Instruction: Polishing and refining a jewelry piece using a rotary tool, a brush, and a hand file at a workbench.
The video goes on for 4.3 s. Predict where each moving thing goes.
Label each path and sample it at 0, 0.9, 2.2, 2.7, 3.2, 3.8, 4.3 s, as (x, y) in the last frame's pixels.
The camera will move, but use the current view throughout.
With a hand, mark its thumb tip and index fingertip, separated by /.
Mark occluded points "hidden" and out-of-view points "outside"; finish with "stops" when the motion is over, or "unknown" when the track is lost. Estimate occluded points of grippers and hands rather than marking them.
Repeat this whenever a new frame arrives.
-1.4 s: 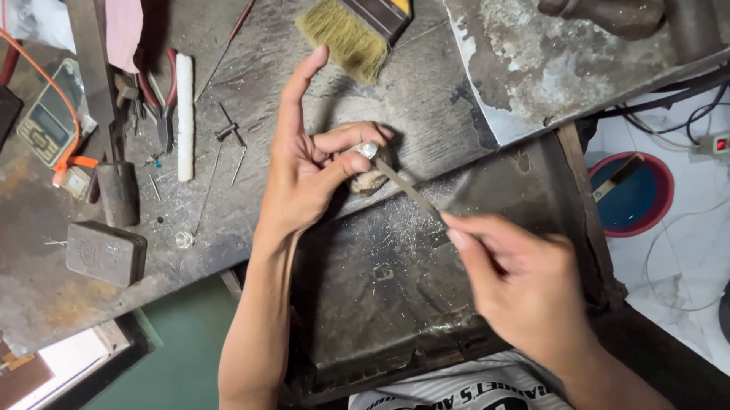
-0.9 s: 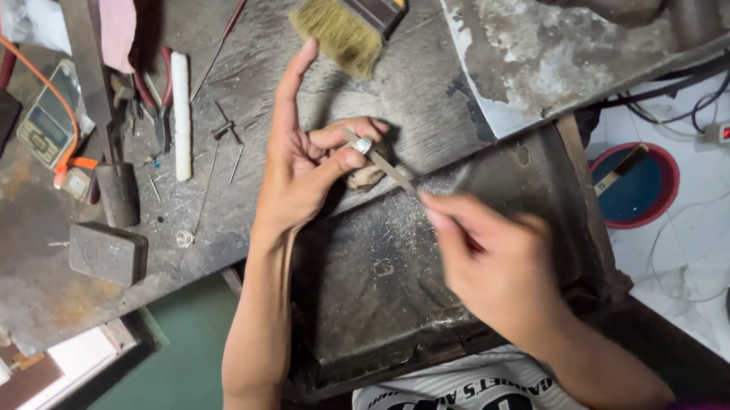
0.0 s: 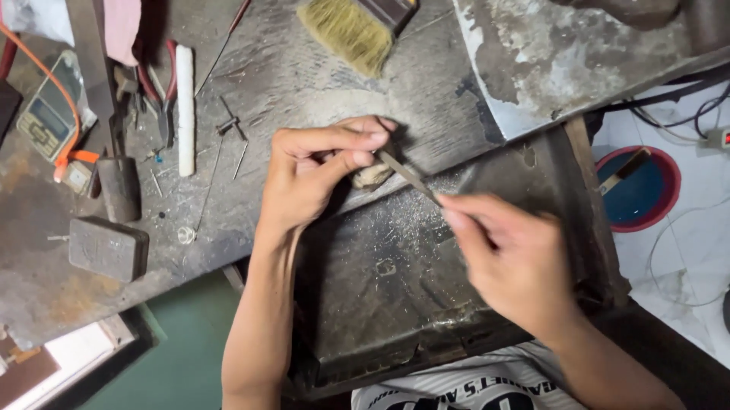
metal hand file: (413, 180) (416, 186) (424, 197) (415, 189) (392, 167) (366, 149) (397, 180)
left hand: (373, 158)/(378, 139) (372, 157)/(376, 140) (369, 160)/(373, 141) (368, 162)/(372, 148) (371, 161)/(374, 149) (365, 159)/(363, 156) (365, 157)/(359, 151)
right hand: (447, 217)/(437, 198) (448, 223)/(437, 204) (458, 231)/(444, 213) (447, 226)/(434, 208) (430, 208)/(416, 196) (407, 201)/(393, 191) (428, 219)/(410, 203)

